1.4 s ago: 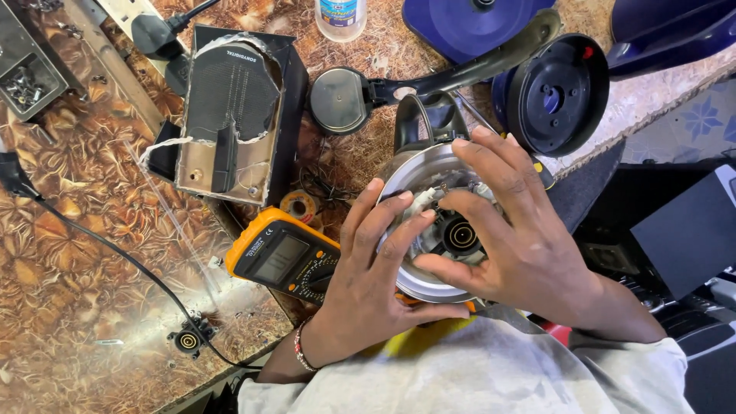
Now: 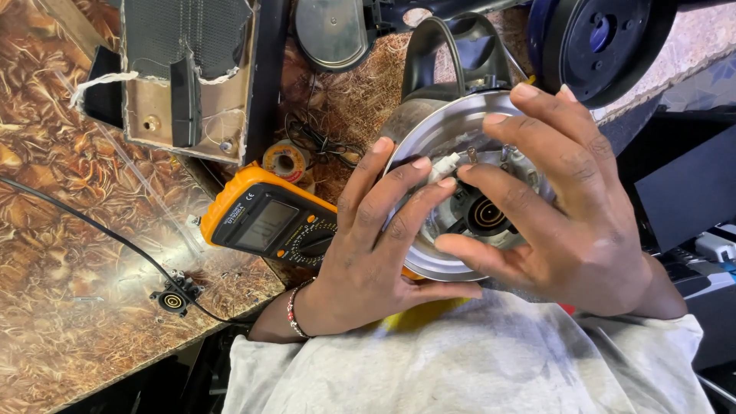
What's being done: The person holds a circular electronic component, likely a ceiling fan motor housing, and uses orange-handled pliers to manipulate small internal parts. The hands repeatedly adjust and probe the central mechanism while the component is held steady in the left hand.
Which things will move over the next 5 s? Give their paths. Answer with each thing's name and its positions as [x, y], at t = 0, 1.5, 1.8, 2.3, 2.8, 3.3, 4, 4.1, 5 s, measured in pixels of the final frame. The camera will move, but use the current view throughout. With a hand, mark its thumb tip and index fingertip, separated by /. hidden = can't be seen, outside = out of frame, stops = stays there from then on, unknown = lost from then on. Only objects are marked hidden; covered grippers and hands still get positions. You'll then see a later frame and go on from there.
right hand: [437, 252]/[466, 168] [439, 241]/[472, 173] [440, 239]/[469, 169] [438, 234]/[469, 170] [439, 230]/[475, 175] [435, 228]/[475, 172] stops

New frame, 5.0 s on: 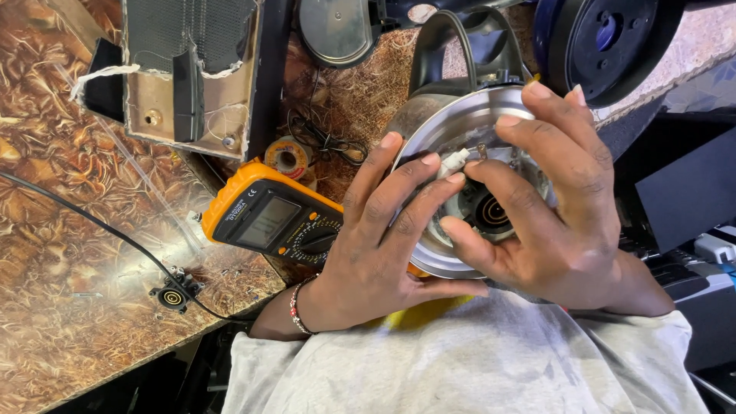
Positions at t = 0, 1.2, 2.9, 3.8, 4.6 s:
steel electric kettle body: [480, 184] [501, 182] [472, 147] [472, 147] [454, 206]
orange-handled long-nose pliers: hidden hidden [604, 308] [544, 290] [588, 156]
left hand: [490, 294]/[451, 180] [483, 292]/[451, 179] [497, 396]/[494, 301] [462, 282]/[484, 267] [474, 241]/[453, 168]
right hand: [446, 221]/[474, 163] [628, 216]/[626, 123] [657, 357]/[704, 324] [635, 358]/[597, 261] [712, 186]/[614, 96]

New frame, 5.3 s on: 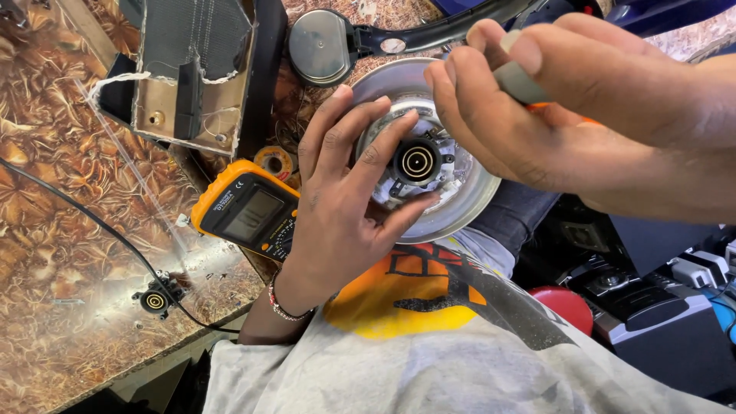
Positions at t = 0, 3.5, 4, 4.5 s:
steel electric kettle body: [416, 149] [427, 146] [433, 152] [433, 152]
orange-handled long-nose pliers: [531, 98] hidden hidden [552, 77]
left hand: [436, 192]/[410, 118] [451, 189]/[423, 112] [457, 196]/[431, 116] [457, 196]/[429, 118]

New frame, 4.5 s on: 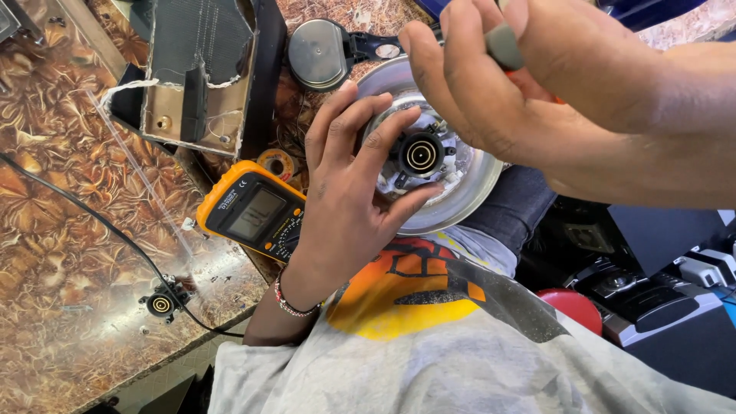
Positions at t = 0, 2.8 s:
orange-handled long-nose pliers: [520, 71] [479, 105]
right hand: [512, 100]/[424, 49] outside/[727, 40]

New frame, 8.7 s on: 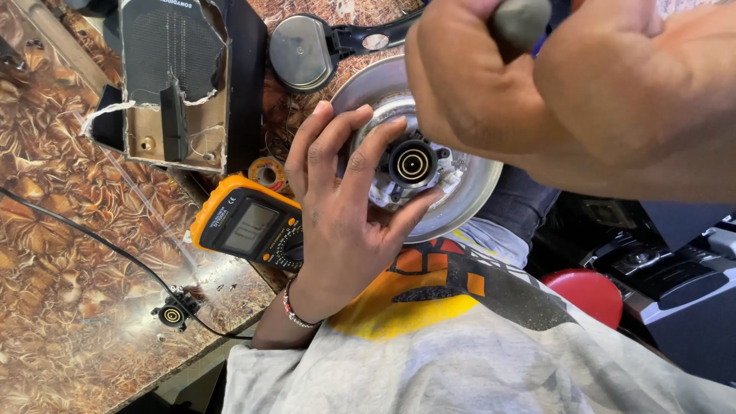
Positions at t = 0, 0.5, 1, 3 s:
orange-handled long-nose pliers: hidden hidden [539, 102] [550, 73]

